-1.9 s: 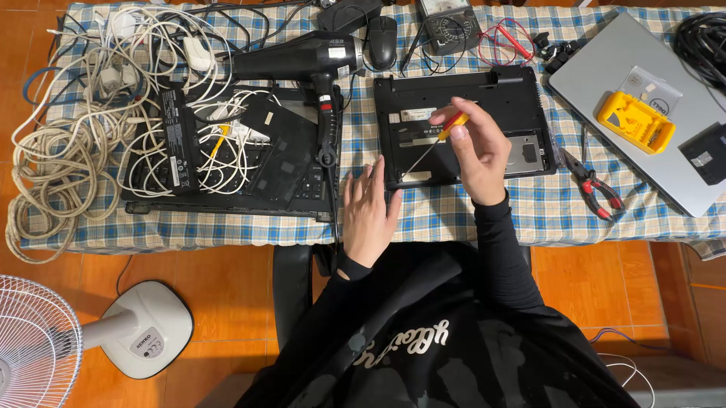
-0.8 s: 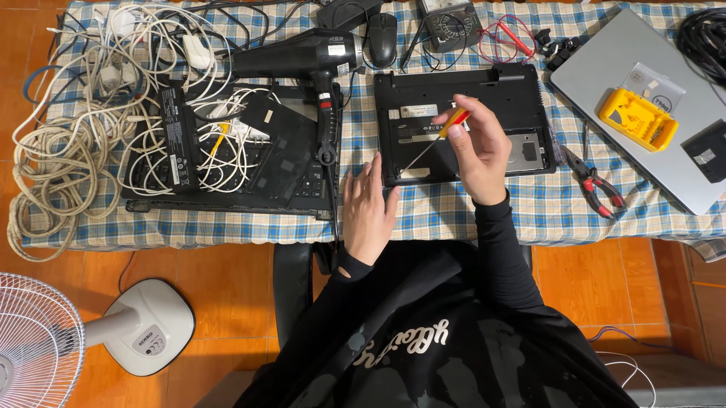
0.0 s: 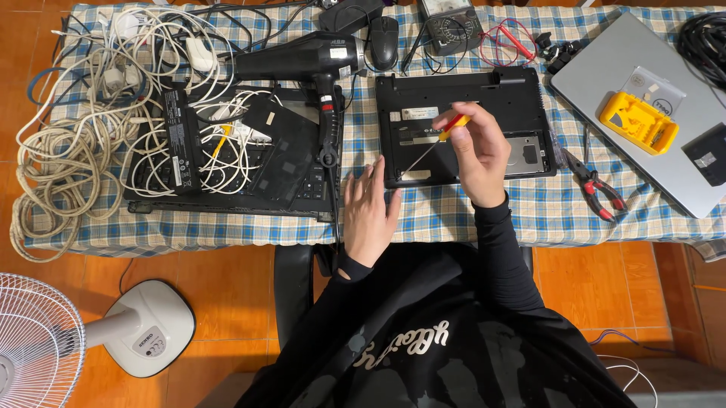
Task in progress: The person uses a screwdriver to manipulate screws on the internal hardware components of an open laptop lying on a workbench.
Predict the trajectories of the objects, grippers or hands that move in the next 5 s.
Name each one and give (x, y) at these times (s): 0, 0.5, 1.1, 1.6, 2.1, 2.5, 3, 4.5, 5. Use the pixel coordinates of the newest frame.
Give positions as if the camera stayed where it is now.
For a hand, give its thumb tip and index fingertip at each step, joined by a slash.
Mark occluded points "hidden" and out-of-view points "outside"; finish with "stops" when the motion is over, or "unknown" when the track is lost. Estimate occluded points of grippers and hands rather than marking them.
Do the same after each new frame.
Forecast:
right hand: (454, 131)/(455, 108) (445, 134)/(450, 111) (439, 133)/(449, 111) (443, 133)/(451, 112) (447, 135)/(451, 110) (439, 137)/(453, 109) (441, 136)/(448, 111) (449, 132)/(452, 103) (442, 139)/(448, 116)

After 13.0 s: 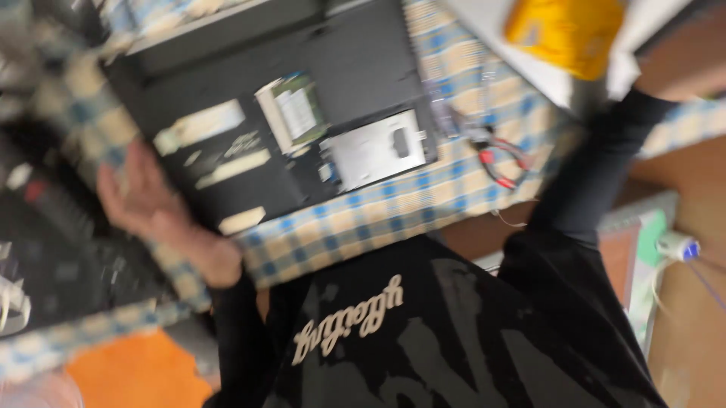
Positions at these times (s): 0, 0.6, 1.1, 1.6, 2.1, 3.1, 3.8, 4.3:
red and yellow screwdriver: hidden outside outside outside (605, 34) (548, 85) outside (449, 11)
left hand: (164, 213)/(107, 171) (175, 221)/(119, 191) (189, 219)/(119, 190) (293, 152)/(266, 76) (313, 125)/(301, 81) (284, 122)/(282, 82) (302, 109)/(291, 77) (314, 105)/(300, 65)

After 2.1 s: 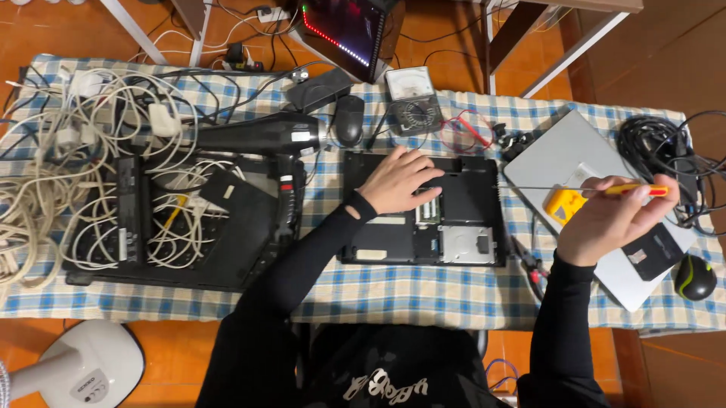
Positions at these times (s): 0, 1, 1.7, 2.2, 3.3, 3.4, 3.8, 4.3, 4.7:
red and yellow screwdriver: (596, 190) (570, 211) (541, 165) (523, 165) (520, 164) (520, 164) (528, 160) (529, 174) (515, 179)
left hand: (439, 192)/(439, 173) (424, 185)/(428, 171) (431, 187)/(428, 174) (439, 187)/(438, 168) (296, 307)/(293, 240) (293, 309)/(294, 244) (296, 307)/(294, 248) (399, 234)/(404, 189) (395, 235)/(401, 185)
right hand: (643, 192)/(649, 183) (614, 219)/(621, 210) (585, 154)/(588, 142) (557, 150)/(556, 137) unknown

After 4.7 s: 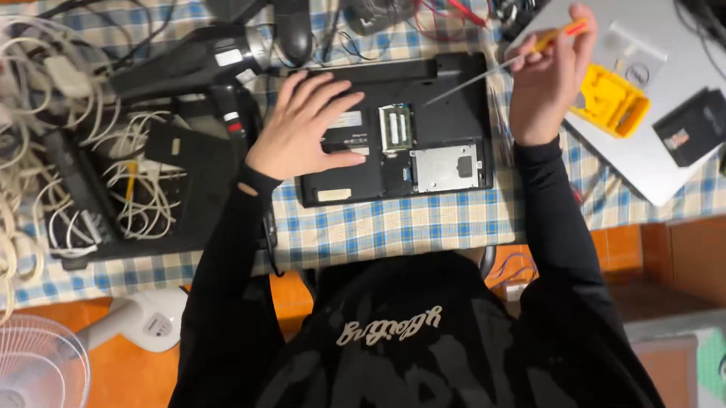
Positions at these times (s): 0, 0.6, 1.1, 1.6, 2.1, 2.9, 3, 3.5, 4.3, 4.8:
red and yellow screwdriver: (516, 58) (486, 71) (454, 97) (448, 96) (452, 106) (451, 110) stops
left hand: (360, 164)/(357, 98) (348, 174)/(346, 100) (349, 171)/(349, 100) (348, 173)/(348, 100) stops
right hand: (565, 43)/(572, 21) (519, 52)/(528, 29) (476, 76)/(487, 58) (467, 77)/(479, 60) (472, 89)/(485, 70) (475, 97)/(487, 76) (475, 98)/(487, 77) (470, 98)/(483, 78) (476, 108)/(488, 88) (474, 105)/(486, 83)

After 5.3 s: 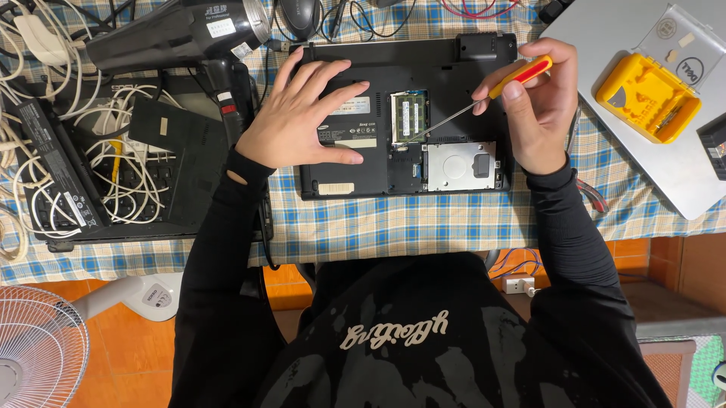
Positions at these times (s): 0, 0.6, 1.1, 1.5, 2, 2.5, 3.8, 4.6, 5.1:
red and yellow screwdriver: (482, 99) (479, 93) (481, 90) (481, 89) (481, 87) (480, 85) (498, 93) (507, 88) (503, 91)
left hand: (360, 167)/(363, 87) (359, 166)/(364, 87) (359, 166)/(363, 86) (359, 166)/(363, 86) (359, 166)/(364, 86) (360, 166)/(363, 85) (357, 169)/(363, 90) (360, 167)/(355, 70) (358, 162)/(351, 69)
right hand: (510, 85)/(525, 59) (502, 76)/(515, 51) (506, 70)/(519, 46) (505, 68)/(520, 45) (503, 61)/(517, 48) (498, 62)/(513, 49) (532, 75)/(552, 54) (548, 70)/(563, 50) (539, 80)/(556, 61)

